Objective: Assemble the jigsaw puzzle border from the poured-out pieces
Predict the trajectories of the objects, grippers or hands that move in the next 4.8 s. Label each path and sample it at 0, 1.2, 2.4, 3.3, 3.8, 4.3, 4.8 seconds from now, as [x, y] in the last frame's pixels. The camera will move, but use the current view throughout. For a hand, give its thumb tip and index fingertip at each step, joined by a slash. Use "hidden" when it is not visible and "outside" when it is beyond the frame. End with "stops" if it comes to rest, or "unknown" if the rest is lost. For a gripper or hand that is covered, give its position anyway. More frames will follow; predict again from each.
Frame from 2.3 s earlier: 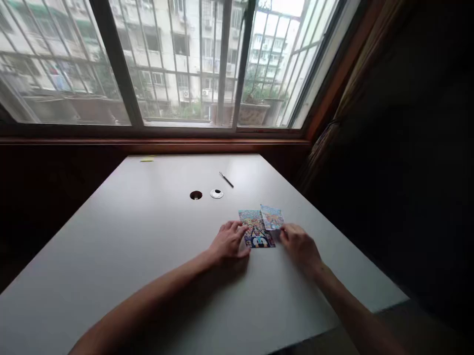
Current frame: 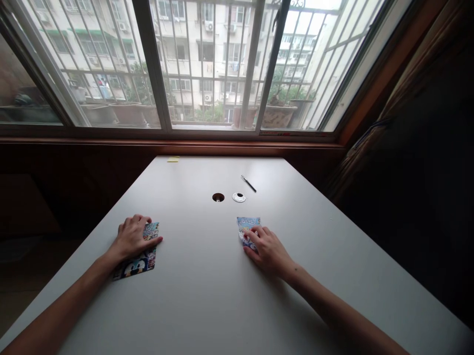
puzzle reference picture sheet: [250, 231] [245, 236] [245, 236] [245, 236] [237, 243] [181, 243] [171, 226]
jigsaw puzzle (bunch of pieces): [139, 252] [146, 252] [195, 242] [187, 249] [193, 241] [167, 248] [160, 245]
left hand: [160, 236]/[152, 222] [158, 228]/[143, 234] [196, 239]/[200, 225] [188, 272]/[188, 230] [200, 245]/[202, 237] [171, 238]/[175, 232] [137, 221]/[146, 215]
right hand: [248, 247]/[244, 235] [244, 251]/[241, 241] [207, 234]/[204, 230] [216, 241]/[203, 223] [239, 246]/[237, 242] [197, 236]/[188, 234] [190, 218]/[184, 214]

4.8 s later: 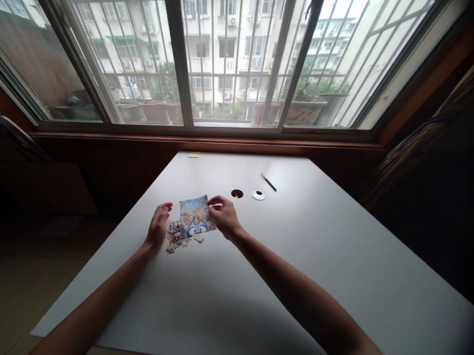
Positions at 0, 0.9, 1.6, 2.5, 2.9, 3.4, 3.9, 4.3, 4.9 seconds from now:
puzzle reference picture sheet: [196, 215] [178, 217] [179, 228] [209, 197] [265, 219] [278, 217] [278, 218] stops
jigsaw puzzle (bunch of pieces): [178, 236] [178, 236] [178, 236] [178, 236] [178, 236] [181, 230] [197, 224] [187, 224] [184, 231]
left hand: [165, 208]/[172, 204] [197, 227]/[202, 212] [239, 285]/[240, 248] [208, 211]/[212, 198] [279, 244]/[272, 224] [195, 237]/[192, 213] [205, 224]/[206, 218] [198, 221]/[196, 221] [193, 219]/[190, 224]
right hand: [212, 210]/[207, 206] [283, 258]/[276, 248] [263, 283]/[262, 248] [268, 273]/[264, 250] [281, 241]/[275, 233] [285, 228]/[282, 225] [284, 230]/[283, 224] [278, 235]/[274, 232] [271, 244]/[268, 243]

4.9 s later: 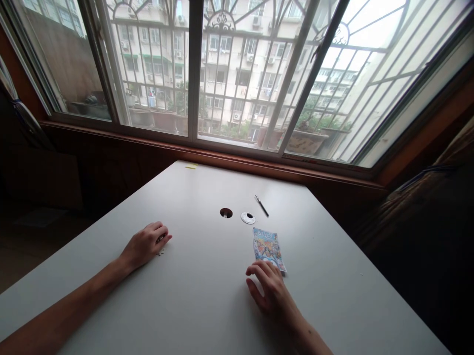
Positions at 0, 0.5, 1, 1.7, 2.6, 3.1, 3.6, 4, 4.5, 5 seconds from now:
handful of jigsaw pieces: hidden hidden hidden [211, 270] [202, 276] stops
left hand: [170, 234]/[166, 239] [170, 231]/[163, 238] [168, 230]/[162, 236] [208, 262]/[221, 257] [208, 248]/[210, 248] [204, 271]/[204, 271] [202, 251]/[203, 254] [208, 254]/[210, 256] [209, 249]/[212, 249] [209, 266]/[214, 267]
right hand: [252, 280]/[248, 278] [250, 280]/[246, 278] [250, 280]/[247, 275] [221, 273]/[219, 265] [224, 269]/[219, 263] [227, 265]/[224, 268] [229, 262]/[226, 266] [214, 262]/[214, 257] [226, 250]/[225, 253] [226, 282]/[225, 279]

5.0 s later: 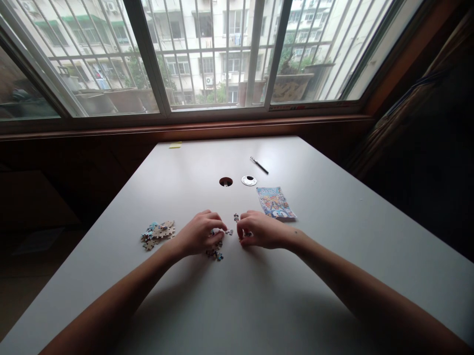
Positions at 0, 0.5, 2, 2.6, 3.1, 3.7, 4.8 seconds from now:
left hand: [224, 234]/[229, 234] [216, 228]/[215, 229] [221, 230]/[224, 233] [219, 227]/[222, 230] [224, 244]/[220, 246] [220, 238]/[219, 240] [210, 253]/[211, 256]
right hand: [244, 243]/[243, 240] [226, 242]/[223, 241] [231, 231]/[231, 234] [233, 225]/[229, 224] [244, 219]/[242, 227] [235, 228]/[230, 229] [253, 218]/[249, 221]

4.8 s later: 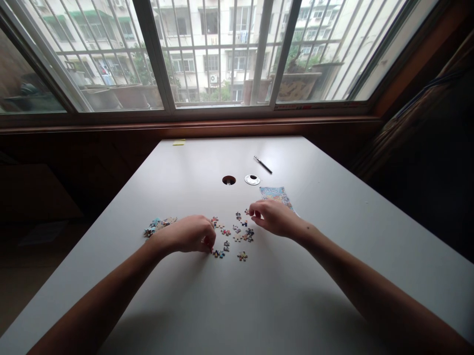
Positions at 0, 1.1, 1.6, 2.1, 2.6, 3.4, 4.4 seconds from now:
left hand: [213, 250]/[214, 253] [203, 224]/[210, 223] [216, 215]/[216, 219] [200, 240]/[200, 239] [204, 226]/[199, 228] [212, 228]/[217, 226] [236, 249]/[237, 251]
right hand: [256, 217]/[252, 219] [244, 231]/[245, 236] [254, 212]/[254, 216] [253, 214]/[253, 217] [252, 218]/[251, 221] [252, 219]/[251, 221] [252, 232]/[250, 232]

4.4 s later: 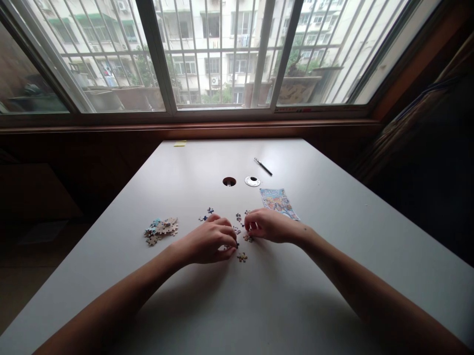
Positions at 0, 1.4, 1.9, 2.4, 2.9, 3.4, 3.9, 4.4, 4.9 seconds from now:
dark jigsaw piece: hidden hidden hidden hidden [220, 243] [224, 242] [231, 223] [248, 228] [249, 229]
left hand: [236, 250]/[236, 252] [171, 217]/[171, 219] [189, 227]/[192, 228] [177, 217]/[177, 219] [220, 249]/[220, 243] [225, 255]/[229, 241] [215, 238]/[218, 232] [210, 227]/[213, 227] [195, 230]/[202, 229]
right hand: [251, 233]/[249, 234] [239, 235]/[235, 229] [240, 235]/[236, 229] [240, 235]/[236, 229] [226, 245]/[221, 238] [224, 241]/[227, 240] [234, 225]/[231, 223] [253, 226]/[249, 225] [251, 228]/[248, 226]

